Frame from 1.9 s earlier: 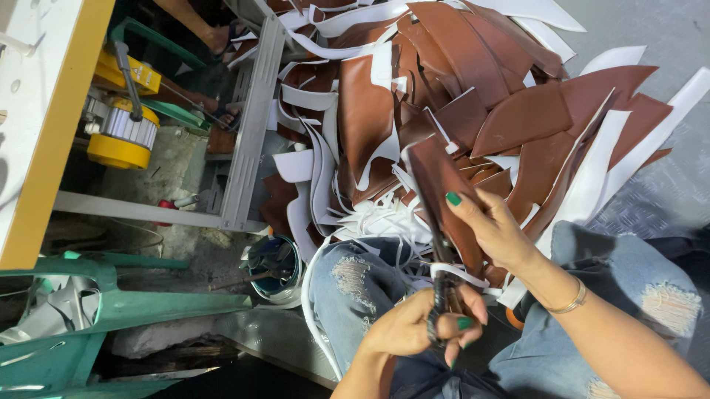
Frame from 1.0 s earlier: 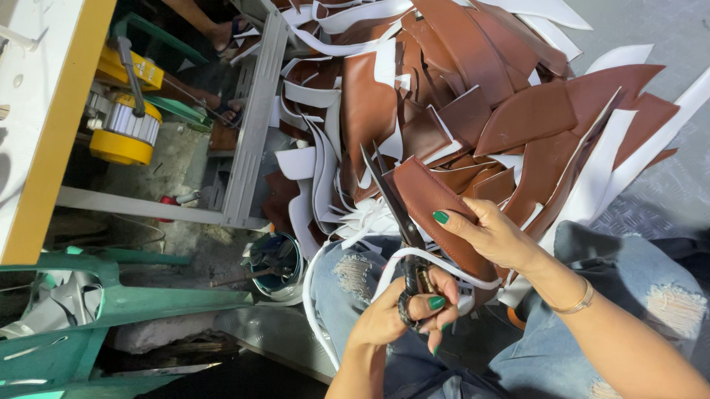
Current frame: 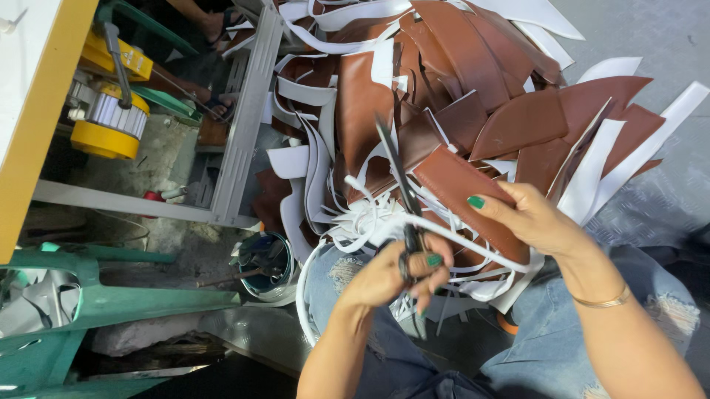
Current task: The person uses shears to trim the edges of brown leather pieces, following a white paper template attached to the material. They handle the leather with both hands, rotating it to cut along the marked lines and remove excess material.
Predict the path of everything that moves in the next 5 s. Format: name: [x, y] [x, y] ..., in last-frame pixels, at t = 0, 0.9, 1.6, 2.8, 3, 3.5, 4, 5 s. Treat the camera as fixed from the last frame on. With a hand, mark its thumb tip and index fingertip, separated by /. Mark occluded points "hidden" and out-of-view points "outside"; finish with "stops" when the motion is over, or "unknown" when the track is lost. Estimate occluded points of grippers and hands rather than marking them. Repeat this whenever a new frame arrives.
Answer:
black-handled metal shears: [410, 211] [325, 169] [333, 165] [479, 256] [476, 251] [477, 252] [477, 261] [441, 231]
wide brown leather piece with white backing: [422, 136] [423, 147] [484, 180] [517, 138] [507, 148] [519, 144] [517, 147] [504, 153]
left hand: [432, 258]/[445, 263] [343, 151]/[352, 151] [353, 149]/[362, 151] [486, 331]/[501, 316] [480, 326]/[502, 315] [474, 327]/[501, 319] [484, 331]/[501, 334] [459, 298]/[485, 297]
right hand: [478, 203]/[465, 197] [420, 140]/[422, 118] [475, 155]/[474, 157] [520, 149]/[538, 133] [511, 151]/[527, 136] [517, 154]/[534, 137] [516, 155]/[532, 138] [487, 177]/[511, 149]

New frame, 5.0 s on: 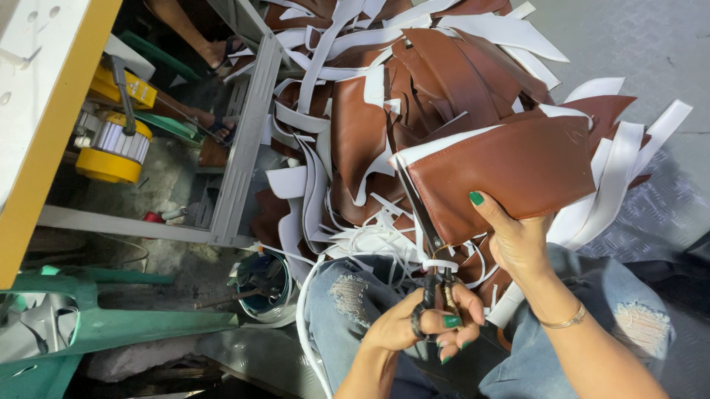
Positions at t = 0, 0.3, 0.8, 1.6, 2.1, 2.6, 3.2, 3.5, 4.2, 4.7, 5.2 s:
black-handled metal shears: [434, 253] [421, 244] [409, 246] [451, 334] [458, 332] [459, 333] [461, 337] [461, 337] [456, 314] [452, 302] [450, 296]
wide brown leather piece with white backing: [495, 175] [494, 179] [488, 179] [525, 155] [499, 167] [502, 168] [511, 168] [511, 168] [496, 171] [477, 183] [476, 185]
left hand: [452, 321]/[477, 318] [434, 317]/[465, 307] [425, 317]/[457, 307] outside outside outside outside outside outside [443, 393]/[475, 389] [443, 389]/[474, 382]
right hand: [478, 199]/[501, 172] [470, 209]/[479, 189] [469, 216]/[473, 190] [545, 167]/[541, 147] [516, 185]/[513, 155] [517, 185]/[515, 154] [515, 185]/[517, 155] [514, 187]/[516, 156] [501, 200]/[498, 170] [489, 217]/[480, 185] [487, 219]/[478, 187]

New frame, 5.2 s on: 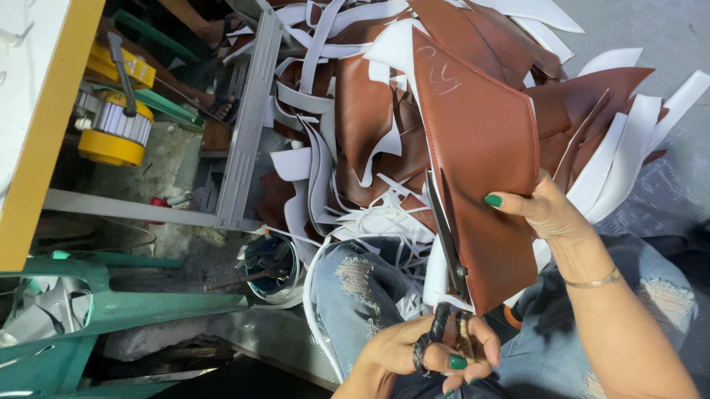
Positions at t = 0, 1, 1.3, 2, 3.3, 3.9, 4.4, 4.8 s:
black-handled metal shears: [456, 277] [459, 298] [467, 304] [459, 285] [456, 290] [458, 285] [460, 287] [446, 275]
wide brown leather piece with white backing: [483, 164] [502, 152] [496, 170] [484, 191] [499, 158] [496, 160] [496, 161] [478, 184]
left hand: [449, 369]/[481, 362] [457, 363]/[471, 355] [467, 389]/[483, 384] [460, 366]/[479, 368] [462, 357]/[464, 339] [463, 352]/[473, 339] [465, 354]/[475, 357] [459, 345]/[475, 331]
right hand: [494, 199]/[485, 166] [506, 174]/[503, 144] [503, 177]/[497, 149] [489, 191]/[478, 160] [505, 184]/[500, 144] [499, 191]/[492, 151] [499, 189]/[493, 149] [479, 209]/[470, 167]

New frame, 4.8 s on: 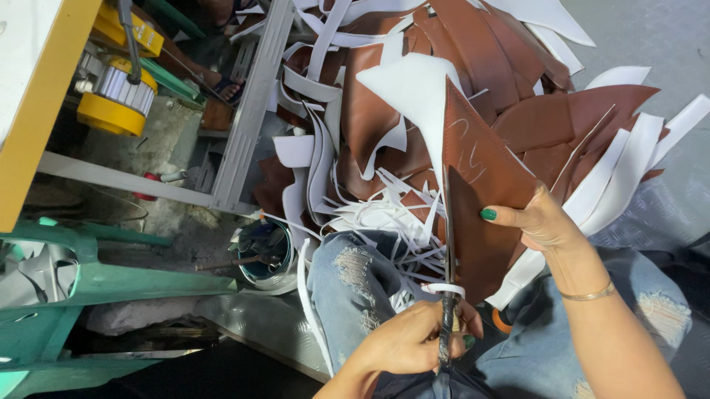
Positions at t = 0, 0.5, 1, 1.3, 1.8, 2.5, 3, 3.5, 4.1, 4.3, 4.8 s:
black-handled metal shears: [450, 277] [450, 280] [455, 277] [441, 272] [431, 266] [402, 255] [389, 256] [412, 242] [434, 257] [441, 261] [447, 296]
wide brown leather piece with white backing: [488, 188] [481, 195] [481, 201] [472, 218] [471, 228] [471, 247] [485, 254] [456, 250] [450, 213] [444, 213] [540, 144]
left hand: [460, 347]/[475, 334] [454, 354]/[476, 338] [464, 363]/[479, 358] [458, 354]/[472, 346] [448, 347]/[463, 339] [424, 323]/[437, 323] [402, 323]/[416, 325] [434, 299]/[446, 299] [467, 332]/[477, 334] [471, 333]/[478, 338] [450, 379]/[471, 368]
right hand: [487, 214]/[481, 171] [488, 223]/[476, 172] [489, 227]/[475, 180] [484, 236]/[466, 187] [483, 249]/[461, 199] [486, 265]/[461, 224] [506, 267]/[478, 235] [457, 223]/[448, 276] [468, 185]/[427, 212] [462, 213]/[389, 226] [514, 174]/[517, 154]

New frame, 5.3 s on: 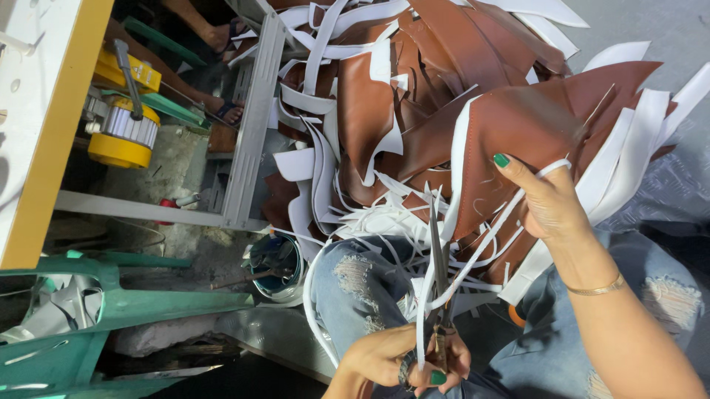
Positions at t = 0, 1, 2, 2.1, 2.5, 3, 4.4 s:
black-handled metal shears: [442, 294] [451, 296] [452, 297] [452, 298] [451, 292] [448, 284] [431, 261]
wide brown leather piece with white backing: [510, 155] [509, 148] [516, 145] [518, 145] [513, 148] [497, 160] [467, 190]
left hand: [426, 369]/[458, 368] [428, 381]/[461, 379] [439, 385]/[463, 385] [448, 384]/[462, 385] [452, 381]/[467, 382] [453, 371]/[468, 370] [439, 344]/[462, 346]
right hand: [502, 163]/[505, 134] [499, 169]/[506, 131] [498, 169]/[508, 133] [499, 168]/[508, 132] [497, 168]/[506, 132] [483, 180]/[484, 148] [463, 224]/[453, 176]

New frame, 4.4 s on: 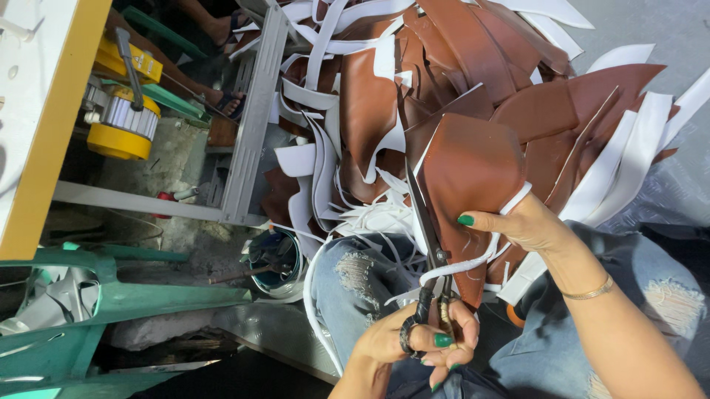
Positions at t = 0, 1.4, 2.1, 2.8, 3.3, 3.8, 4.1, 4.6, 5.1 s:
black-handled metal shears: [435, 257] [435, 278] [448, 296] [446, 290] [447, 278] [445, 275] [434, 268] [429, 260] [414, 249]
wide brown leather piece with white backing: [472, 186] [503, 140] [487, 164] [486, 163] [469, 178] [462, 183] [458, 193] [453, 202] [451, 214]
left hand: [442, 341]/[465, 343] [446, 352]/[466, 354] [436, 378]/[464, 370] [448, 371]/[466, 368] [446, 362]/[469, 366] [447, 358]/[472, 359] [443, 348]/[467, 350] [452, 338]/[469, 336] [438, 323]/[455, 319]
right hand: [468, 221]/[458, 172] [510, 156]/[509, 128] [493, 177]/[496, 128] [491, 178]/[494, 133] [480, 192]/[477, 146] [475, 201]/[466, 160] [472, 207]/[462, 166] [471, 219]/[454, 180] [469, 230]/[452, 197]

